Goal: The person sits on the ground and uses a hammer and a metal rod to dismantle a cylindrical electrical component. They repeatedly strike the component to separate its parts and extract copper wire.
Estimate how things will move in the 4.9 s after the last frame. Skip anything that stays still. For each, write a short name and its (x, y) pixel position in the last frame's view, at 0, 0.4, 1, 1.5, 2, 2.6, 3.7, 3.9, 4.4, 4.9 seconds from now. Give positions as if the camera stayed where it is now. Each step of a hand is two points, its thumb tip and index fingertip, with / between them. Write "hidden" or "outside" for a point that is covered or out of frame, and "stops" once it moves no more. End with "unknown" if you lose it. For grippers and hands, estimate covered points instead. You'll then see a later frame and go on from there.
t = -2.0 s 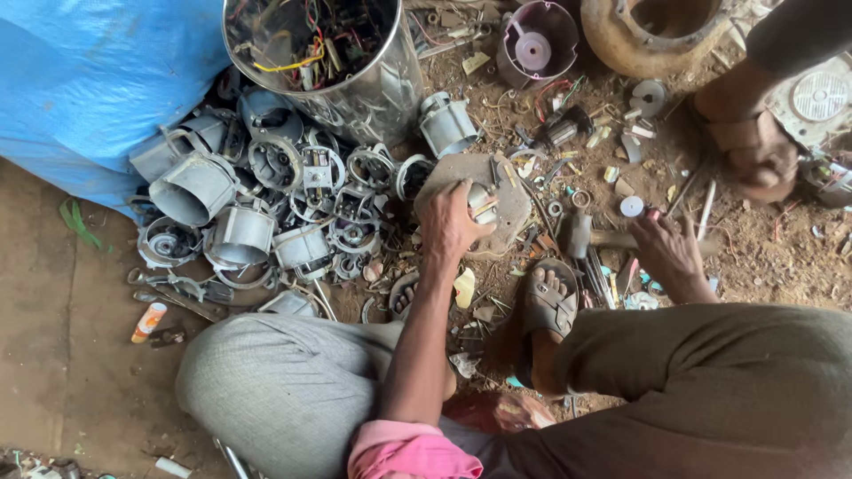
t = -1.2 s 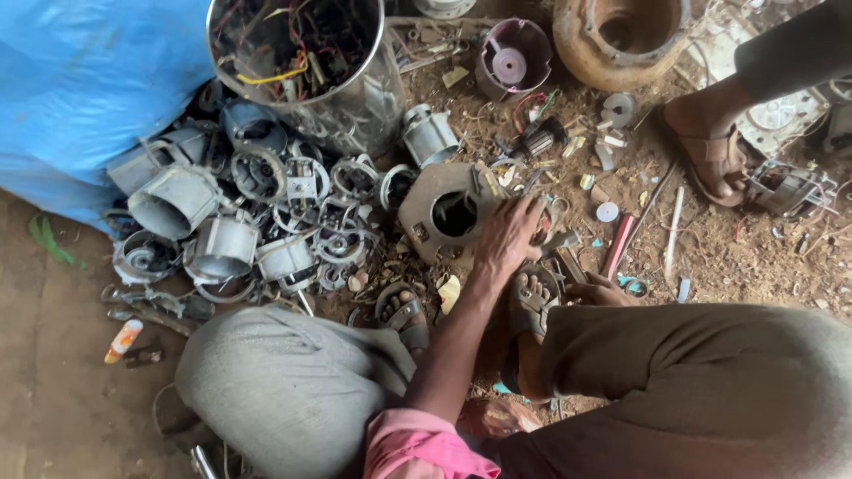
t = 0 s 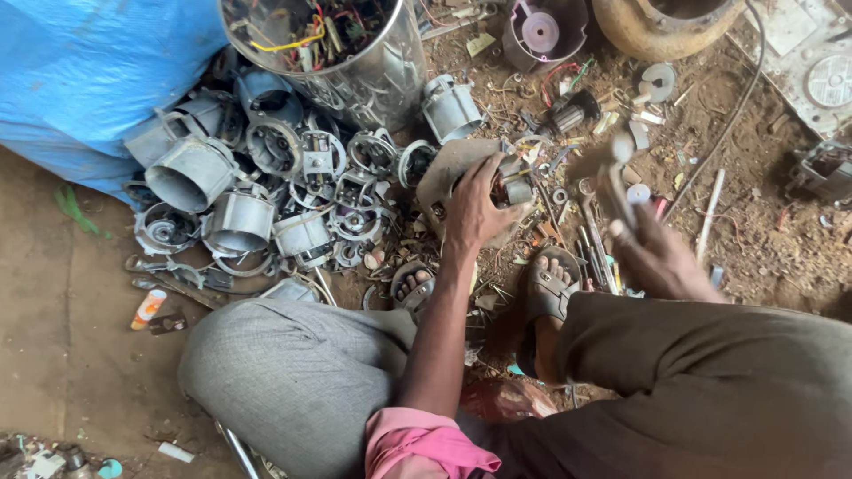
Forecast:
cylindrical metal motor stator: (510, 185) (512, 183) (511, 178) (508, 186) (500, 193) (488, 193) (508, 190) (507, 185) (481, 181) (483, 187)
wooden-handled hammer: (620, 206) (582, 192) (582, 199) (633, 176) (709, 170) (662, 173) (588, 214) (720, 179) (612, 196) (562, 207)
left hand: (527, 210)/(495, 152) (528, 203)/(498, 151) (525, 209)/(501, 152) (520, 210)/(495, 155) (517, 215)/(493, 159) (503, 212)/(476, 157) (515, 210)/(502, 150) (522, 207)/(513, 147) (494, 209)/(475, 150) (486, 215)/(466, 159)
right hand: (621, 233)/(620, 224) (586, 203)/(588, 183) (585, 222)/(587, 207) (597, 208)/(581, 216) (692, 202)/(668, 201) (651, 199)/(635, 206) (585, 226)/(580, 237) (698, 210)/(671, 213) (611, 228)/(604, 216) (569, 224)/(563, 214)

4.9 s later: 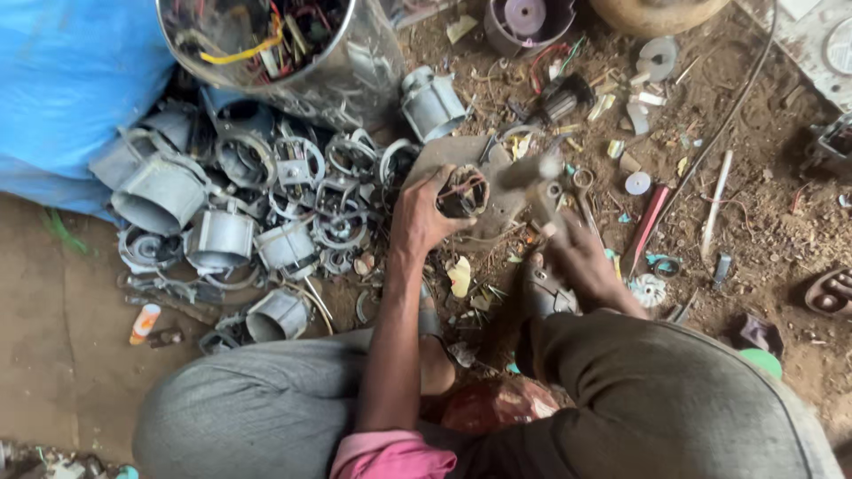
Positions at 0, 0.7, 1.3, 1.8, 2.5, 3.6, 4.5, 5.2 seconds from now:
cylindrical metal motor stator: (462, 193) (492, 192) (490, 187) (480, 192) (482, 196) (471, 192) stops
wooden-handled hammer: (545, 210) (563, 211) (617, 201) (676, 177) (537, 227) (529, 211) (583, 200) (524, 208)
left hand: (468, 222)/(441, 165) (509, 217)/(489, 151) (508, 214)/(488, 161) (500, 217)/(475, 161) (499, 219)/(478, 159) (501, 213)/(473, 157) (485, 215)/(464, 164) (482, 210)/(457, 158)
right hand: (553, 229)/(547, 216) (562, 236)/(555, 231) (591, 220)/(583, 217) (629, 211)/(614, 214) (548, 240)/(543, 234) (537, 236)/(536, 221) (559, 210)/(558, 196) (534, 238)/(538, 215)

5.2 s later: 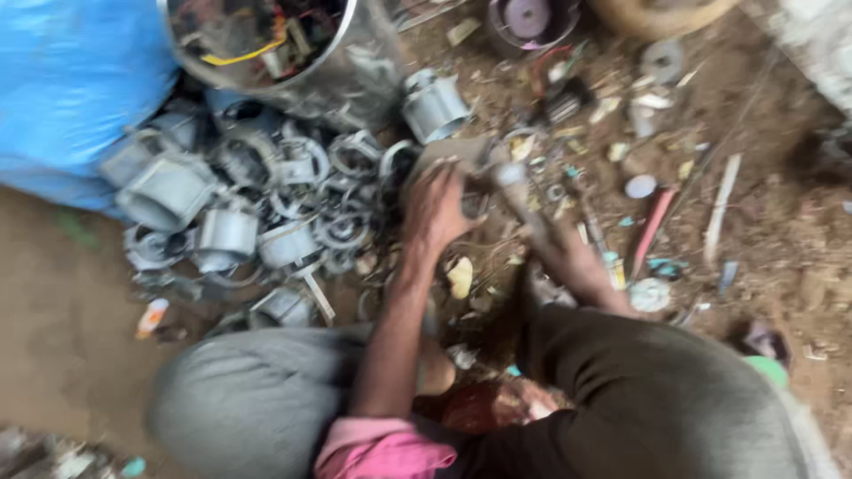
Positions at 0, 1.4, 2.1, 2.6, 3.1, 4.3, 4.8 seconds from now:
cylindrical metal motor stator: (467, 194) (493, 190) (496, 185) (487, 184) (483, 181) (487, 188) (473, 187)
wooden-handled hammer: (520, 210) (538, 194) (541, 202) (530, 193) (527, 196) (533, 184) (519, 199)
left hand: (479, 211)/(455, 160) (500, 224)/(477, 158) (507, 220)/(481, 149) (501, 206)/(475, 153) (487, 206)/(465, 143) (484, 211)/(446, 129) (482, 215)/(452, 139)
right hand: (529, 241)/(535, 218) (573, 232)/(581, 231) (556, 208)/(552, 220) (549, 214)/(552, 195) (540, 216)/(548, 192) (555, 207)/(561, 207) (540, 220)/(546, 228)

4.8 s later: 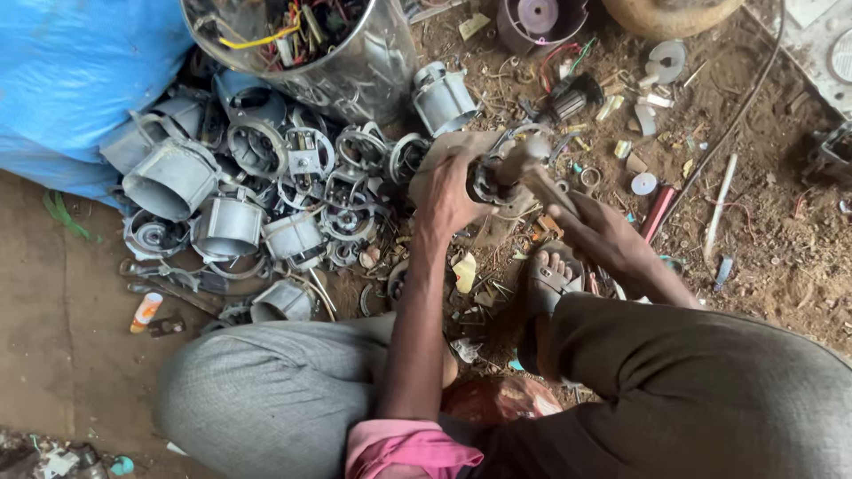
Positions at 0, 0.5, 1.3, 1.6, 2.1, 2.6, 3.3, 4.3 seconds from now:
cylindrical metal motor stator: (491, 180) (481, 190) (477, 189) (471, 191) (516, 189) (574, 165) (453, 243) (434, 241)
wooden-handled hammer: (546, 190) (619, 246) (627, 265) stops
strand of copper wire: hidden hidden hidden (439, 219) (409, 195) (459, 169) hidden hidden
left hand: (499, 208)/(475, 129) (480, 201)/(480, 158) (454, 236)/(454, 220) (432, 249)/(429, 234) (383, 232)/(361, 185) (454, 145)/(429, 145) (388, 247)/(448, 235) (401, 227)/(446, 209)
right hand: (560, 215)/(564, 224) (615, 261)/(613, 272) (607, 270)/(635, 236) (479, 231)/(475, 156) (497, 221)/(511, 160) (570, 234)/(577, 122) (610, 230)/(447, 257) (632, 358)/(633, 342)

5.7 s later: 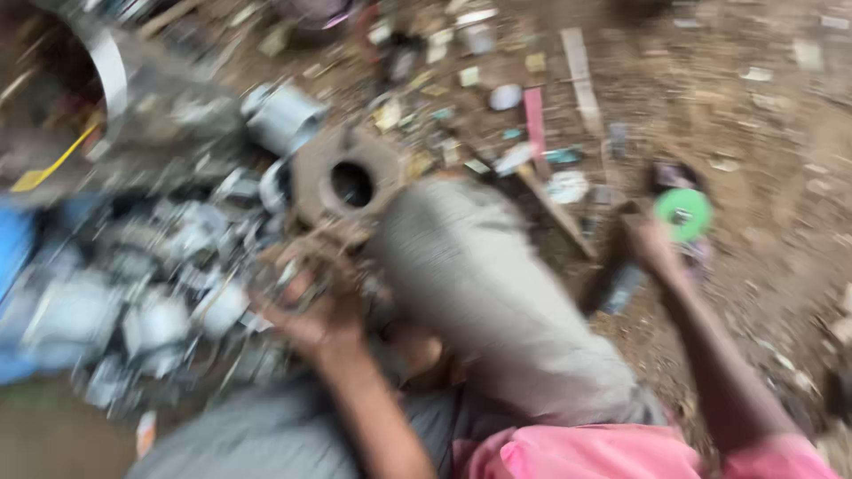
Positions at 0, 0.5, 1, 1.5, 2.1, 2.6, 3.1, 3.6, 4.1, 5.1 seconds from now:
cylindrical metal motor stator: (293, 277) (290, 272) (282, 274) (286, 274) (287, 267) (336, 256) (322, 259) (339, 250) (336, 247) (313, 250)
thin metal rod tool: (628, 266) (521, 283) (336, 313) (343, 315) (341, 309) (351, 259) (356, 301) (370, 302) (346, 274) (343, 306)
left hand: (245, 282)/(266, 252) (230, 294)/(279, 243) (225, 303)/(275, 248) (228, 302)/(278, 248) (238, 286)/(278, 248) (282, 266)/(321, 230) (270, 271)/(310, 238) (289, 257)/(316, 233) (287, 255)/(314, 225) (265, 271)/(295, 240)
right hand: (622, 218)/(621, 208) (495, 297)/(492, 283) (389, 333)/(379, 312) (402, 337)/(376, 310) (410, 337)/(372, 309) (367, 243)/(381, 236) (417, 323)/(370, 296) (423, 314)/(369, 283) (380, 283)/(362, 272) (391, 330)/(367, 301)

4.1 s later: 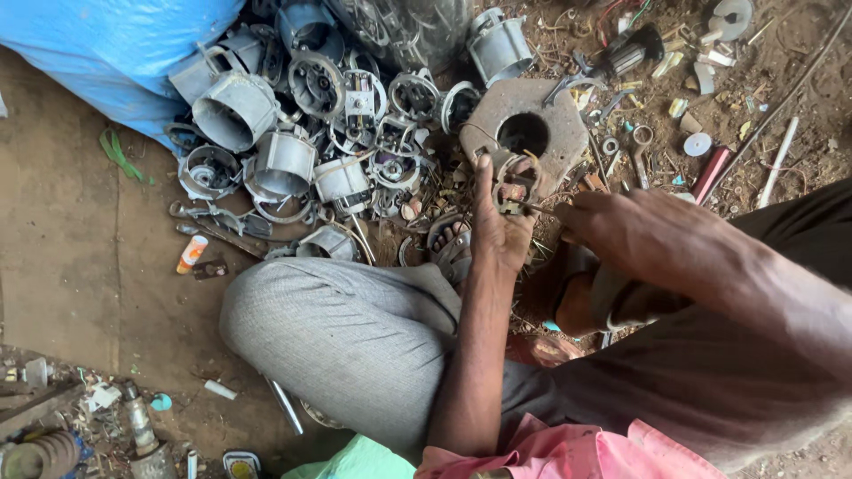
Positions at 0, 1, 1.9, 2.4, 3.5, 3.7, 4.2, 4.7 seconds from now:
cylindrical metal motor stator: (515, 184) (491, 174) (473, 176) (475, 175) (482, 172) (494, 174) (487, 175) (501, 169)
thin metal rod tool: (545, 210) (530, 236) (500, 239) (523, 239) (529, 234) (542, 230) (545, 202) (535, 229)
left hand: (481, 163)/(500, 153) (450, 164)/(471, 156) (435, 163)/(458, 152) (428, 164)/(468, 150) (439, 161)/(480, 146) (450, 157)/(495, 150) (445, 160)/(482, 152) (463, 153)/(511, 149)
right hand: (579, 237)/(557, 218) (566, 283)/(559, 245) (542, 297)/(528, 242) (554, 280)/(546, 246) (551, 267)/(545, 239) (567, 262)/(557, 234) (572, 221)/(564, 207) (573, 280)/(559, 245)

